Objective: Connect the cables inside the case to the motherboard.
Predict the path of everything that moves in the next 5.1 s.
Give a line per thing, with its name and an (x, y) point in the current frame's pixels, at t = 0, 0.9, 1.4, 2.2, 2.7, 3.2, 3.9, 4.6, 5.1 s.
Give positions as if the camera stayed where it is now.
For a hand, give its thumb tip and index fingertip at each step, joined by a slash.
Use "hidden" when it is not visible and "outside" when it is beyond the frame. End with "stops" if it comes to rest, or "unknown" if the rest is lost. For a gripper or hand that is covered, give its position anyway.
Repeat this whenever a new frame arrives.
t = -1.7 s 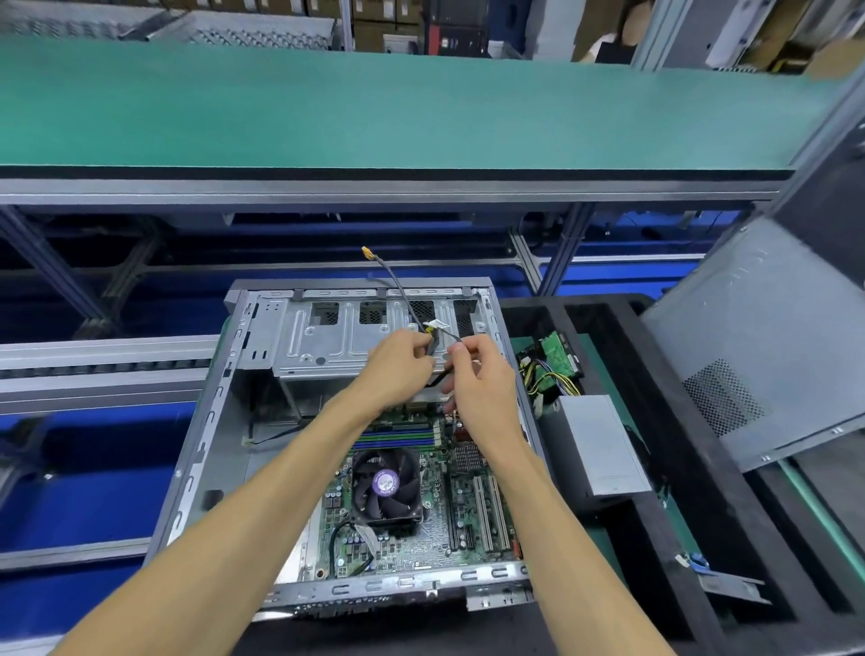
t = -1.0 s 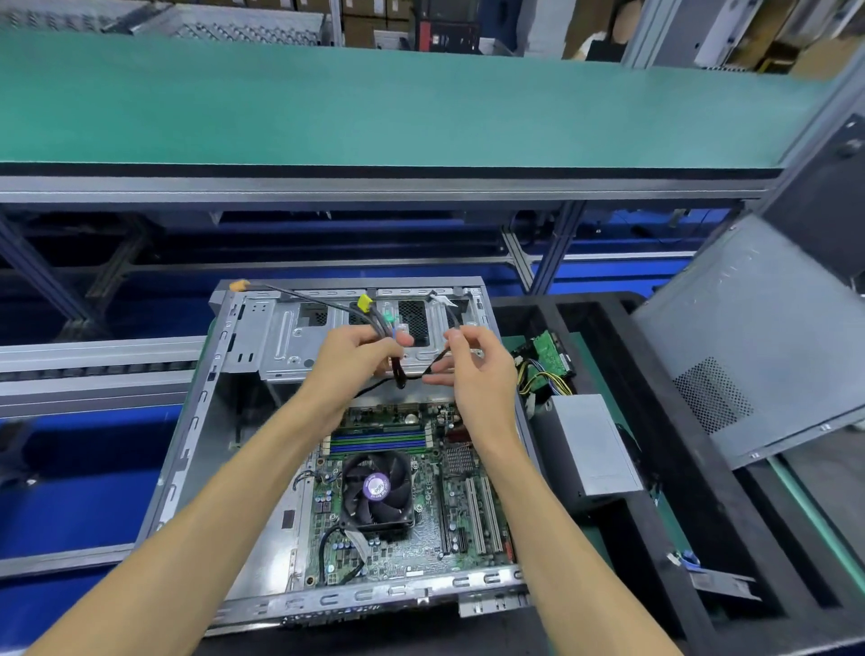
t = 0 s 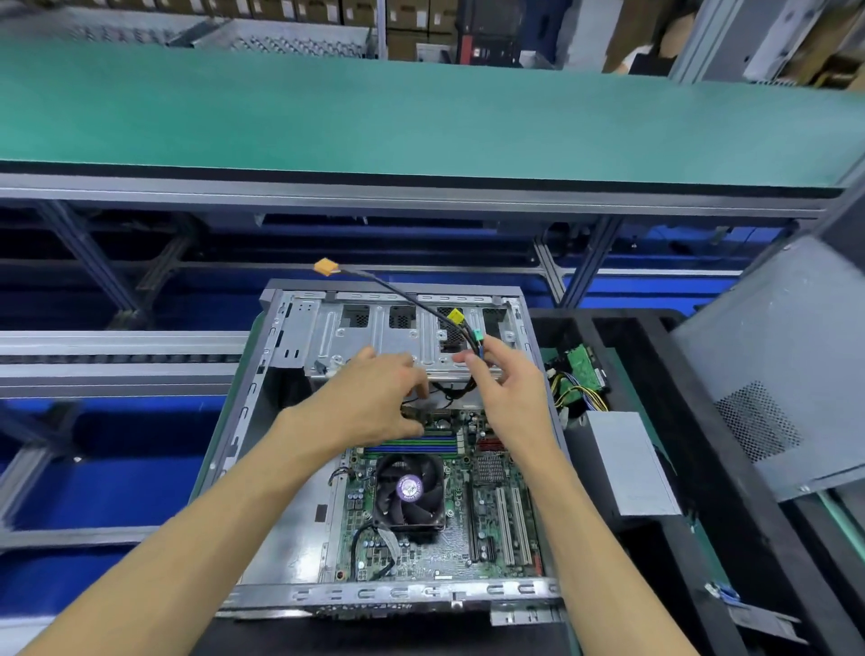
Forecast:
black cable with orange connector: (416, 302) (358, 307) (430, 322) (392, 327) (392, 314) (489, 283) (389, 424) (426, 464) (426, 464)
black cable with yellow connector: (465, 330) (458, 359) (455, 376) (437, 366) (445, 351) (494, 344) (458, 399) (458, 471) (458, 471)
thin cable with white tag: hidden (529, 382) (525, 395) (474, 358) (443, 335) (428, 340) (413, 333) (450, 371) (447, 379)
left hand: (432, 420)/(431, 391) (448, 351)/(484, 358) (443, 372)/(488, 348) (441, 377)/(445, 362) (443, 363)/(438, 358) (400, 335)/(403, 328) (398, 326)/(407, 338) (409, 373)/(412, 393) (447, 384)/(455, 368)
right hand: (471, 353)/(457, 351) (461, 360)/(442, 369) (460, 364)/(452, 375) (438, 398)/(432, 368) (442, 365)/(428, 353) (483, 346)/(467, 349) (465, 385)/(449, 410) (490, 371)/(450, 378) (443, 381)/(414, 399)

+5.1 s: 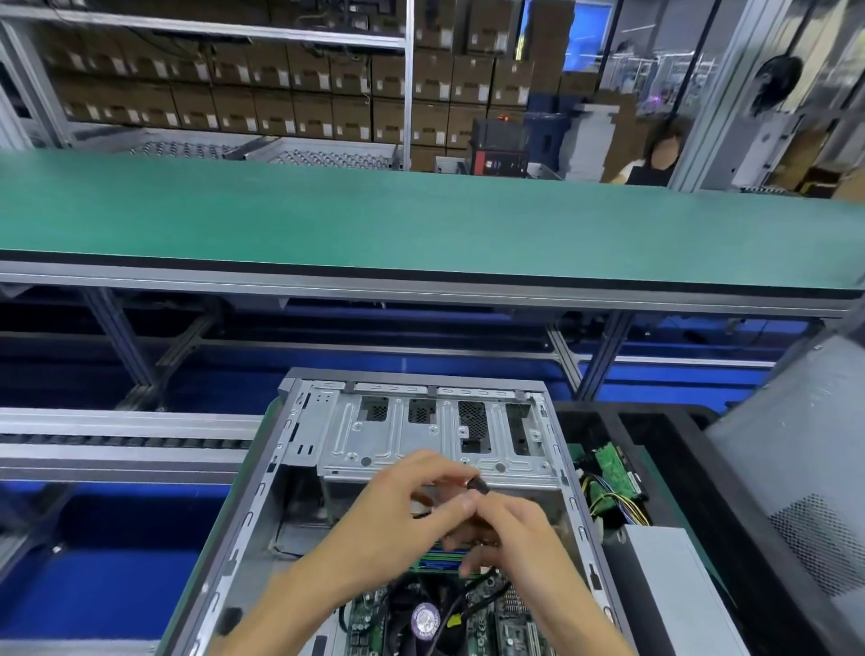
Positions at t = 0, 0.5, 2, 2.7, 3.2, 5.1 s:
thin cable with white tag: (473, 487) (436, 482) (540, 578) (554, 578) (541, 533) (556, 531)
left hand: (475, 495)/(482, 475) (427, 483)/(443, 481) (491, 517)/(504, 508) (516, 539)/(510, 528) (529, 533)/(508, 532) (534, 518)/(527, 505)
right hand: (468, 488)/(436, 508) (461, 548)/(479, 513) (506, 515)/(493, 533) (566, 491)/(550, 510) (566, 517)/(569, 488) (567, 515)/(574, 486)

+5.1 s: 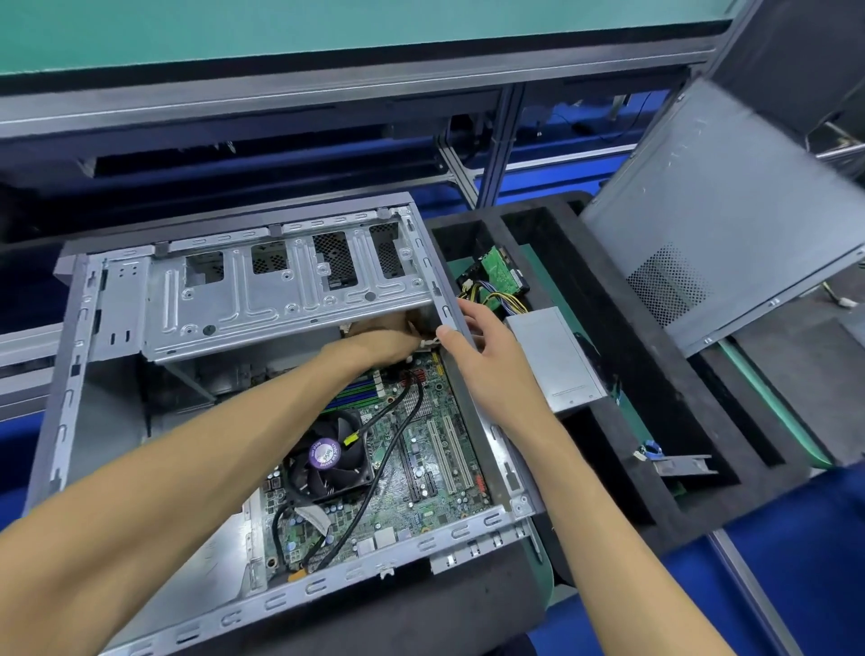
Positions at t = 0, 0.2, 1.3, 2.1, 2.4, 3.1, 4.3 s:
black cable with orange connector: (383, 464) (383, 464) (372, 468) (309, 450) (307, 443) (281, 481) (274, 486)
black cable with yellow connector: (381, 413) (381, 413) (349, 382) (363, 402) (365, 375) (378, 354) (400, 331)
thin cable with white tag: (424, 344) (387, 345) (387, 345) (387, 345) (387, 345) (387, 345) hidden
left hand: (422, 336)/(417, 327) (406, 350)/(406, 343) (285, 398)/(303, 403) (340, 405)/(356, 406) (343, 367)/(369, 374) (355, 341)/(365, 373) (393, 328)/(404, 333)
right hand: (441, 325)/(447, 296) (441, 324)/(445, 297) (348, 390)/(355, 364) (336, 379)/(333, 373) (344, 389)/(343, 367) (353, 369)/(362, 331) (449, 316)/(447, 296)

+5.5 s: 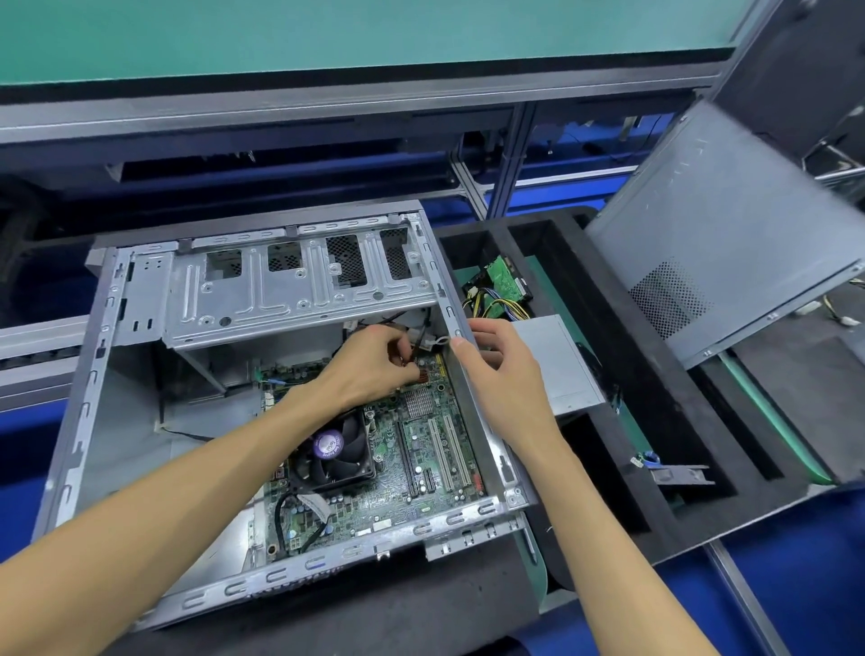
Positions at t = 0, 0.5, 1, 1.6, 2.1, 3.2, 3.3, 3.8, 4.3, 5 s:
black cable with orange connector: hidden hidden hidden hidden hidden hidden hidden (266, 480) (280, 463) (311, 384)
black cable with yellow connector: (403, 354) hidden hidden hidden hidden hidden hidden hidden (349, 353) hidden
left hand: (416, 371)/(406, 366) (430, 352)/(418, 353) (445, 353)/(441, 338) (444, 347)/(435, 347) (444, 347)/(436, 344) (444, 352)/(436, 342) (443, 352)/(436, 343) (408, 343)/(407, 355) (352, 410)/(325, 410) (350, 316)/(336, 339)
right hand: (456, 336)/(462, 322) (455, 337)/(462, 323) (453, 337)/(461, 323) (454, 337)/(462, 323) (455, 336)/(462, 322) (454, 337)/(462, 324) (454, 338)/(461, 324) (454, 336)/(461, 324) (454, 335)/(461, 315) (347, 355)/(337, 422)

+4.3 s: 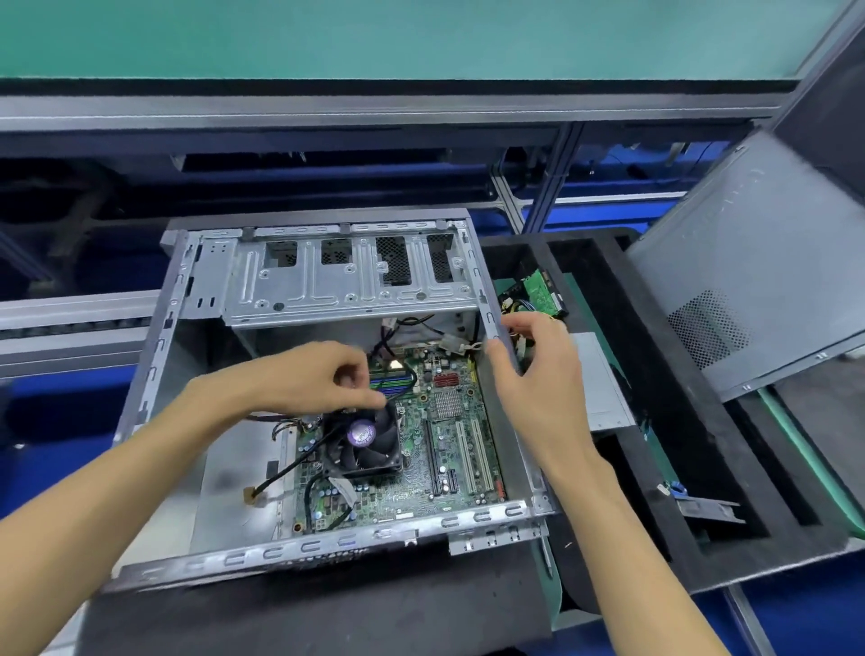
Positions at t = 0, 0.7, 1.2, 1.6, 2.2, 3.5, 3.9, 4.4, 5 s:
black cable with orange connector: (318, 444) (361, 370) (427, 359) (430, 336) (417, 332) (456, 324) (464, 326) (406, 313) (426, 378)
left hand: (387, 402)/(362, 400) (399, 311)/(385, 332) (432, 325)/(419, 336) (434, 319)/(434, 338) (415, 298)/(418, 349) (387, 273)/(404, 338) (430, 289)/(439, 285) (458, 352)/(456, 328) (478, 435)/(467, 426)
right hand: (492, 340)/(500, 321) (394, 347)/(378, 410) (416, 372)/(393, 363) (412, 354)/(394, 336) (417, 325)/(390, 325) (493, 313)/(490, 329) (516, 342)/(516, 354) (455, 347)/(454, 361) (521, 355)/(507, 368)

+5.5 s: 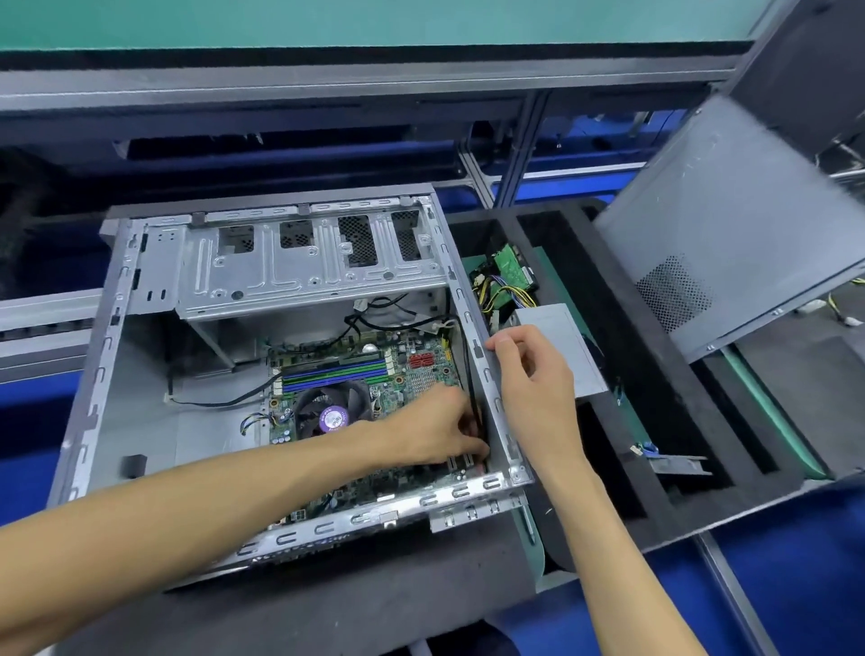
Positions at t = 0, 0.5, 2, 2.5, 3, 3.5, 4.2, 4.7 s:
left hand: (487, 446)/(464, 446) (478, 446)/(449, 440) (488, 451)/(465, 452) (487, 451)/(462, 444) (491, 453)/(465, 443) (486, 451)/(464, 444) (479, 455)/(459, 425) (459, 418)/(459, 418)

